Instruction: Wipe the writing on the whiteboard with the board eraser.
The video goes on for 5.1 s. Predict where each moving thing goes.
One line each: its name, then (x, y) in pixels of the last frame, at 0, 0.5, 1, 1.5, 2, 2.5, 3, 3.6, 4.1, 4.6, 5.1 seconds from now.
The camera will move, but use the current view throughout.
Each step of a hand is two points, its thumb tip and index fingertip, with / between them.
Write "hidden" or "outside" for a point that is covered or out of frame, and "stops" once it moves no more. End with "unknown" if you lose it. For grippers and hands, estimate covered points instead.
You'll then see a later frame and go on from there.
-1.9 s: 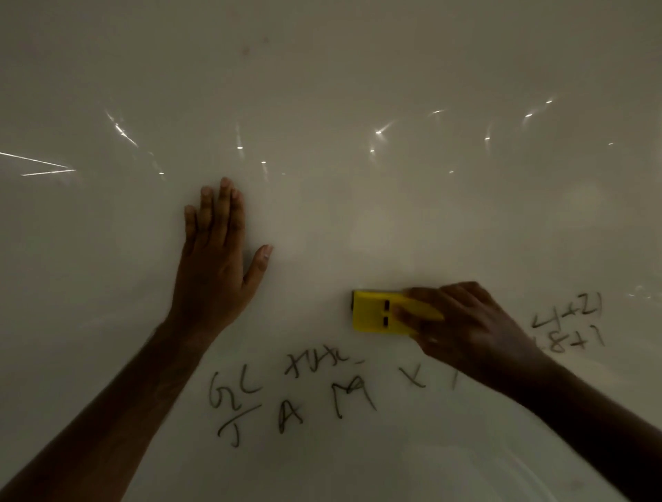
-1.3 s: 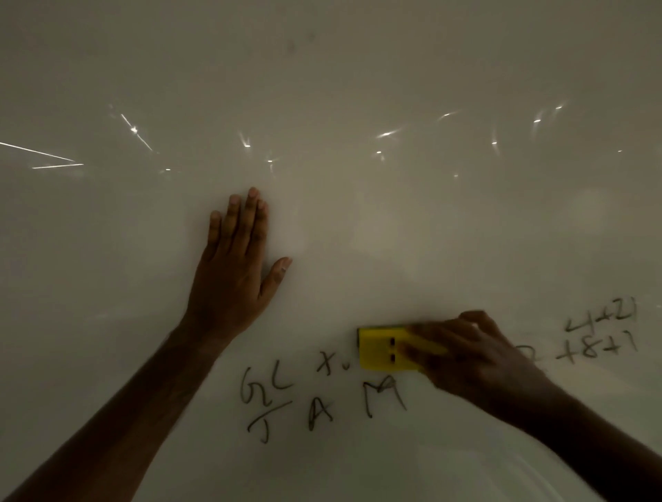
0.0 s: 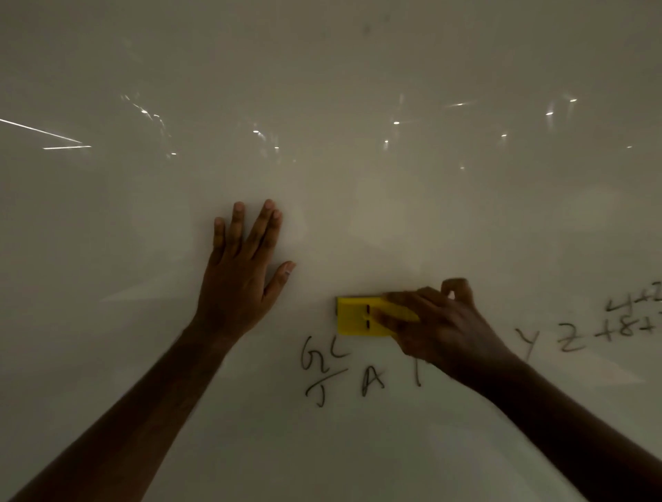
yellow board eraser: (387, 315) (361, 358) (335, 383) (312, 348) (379, 331) (413, 395) (425, 385) (447, 364) (498, 296) (551, 337) (555, 365)
left hand: (286, 258)/(266, 210) (269, 259)/(244, 211) (269, 258)/(244, 211) (270, 260)/(244, 214) (268, 259)/(244, 214) (285, 273)/(258, 227) (328, 280)/(292, 233) (363, 265)/(333, 216) (402, 255)/(371, 204) (437, 243)/(408, 192) (450, 241)/(423, 189)
right hand: (399, 327)/(379, 307) (376, 367)/(352, 347) (349, 390)/(326, 385) (328, 368)/(304, 357) (396, 340)/(373, 326) (432, 399)/(409, 387) (441, 400)/(421, 386) (461, 375)/(443, 361) (510, 316)/(499, 290) (566, 351)/(550, 329) (576, 383)/(558, 360)

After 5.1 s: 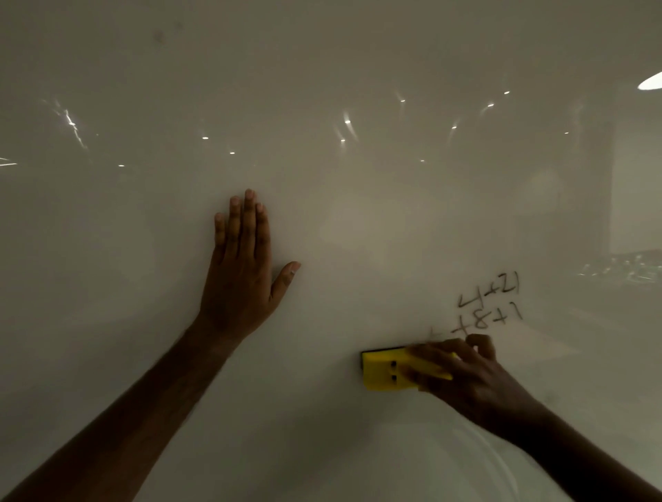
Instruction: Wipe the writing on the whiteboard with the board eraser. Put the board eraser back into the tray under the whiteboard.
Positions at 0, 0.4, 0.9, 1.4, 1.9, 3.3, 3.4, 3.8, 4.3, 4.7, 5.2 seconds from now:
yellow board eraser: (411, 367) (430, 295) (476, 279) (484, 326) (482, 334) (502, 349) (503, 334) (454, 224) (266, 143) (208, 330) (365, 420)
left hand: (292, 253)/(253, 202) (304, 245)/(267, 194) (310, 243)/(274, 193) (311, 245)/(278, 195) (311, 246)/(279, 196) (311, 247)/(281, 197) (311, 248)/(282, 197) (232, 245)/(193, 196) (124, 254)/(75, 211) (115, 297)/(75, 251) (193, 367)/(165, 315)
right hand: (431, 383)/(410, 362) (437, 324)/(427, 300) (478, 300)/(480, 269) (493, 341)/(484, 311) (491, 356)/(482, 327) (508, 372)/(500, 351) (508, 355)/(507, 329) (434, 239)/(451, 212) (261, 175)/(271, 138) (228, 340)/(199, 327) (377, 446)/(368, 395)

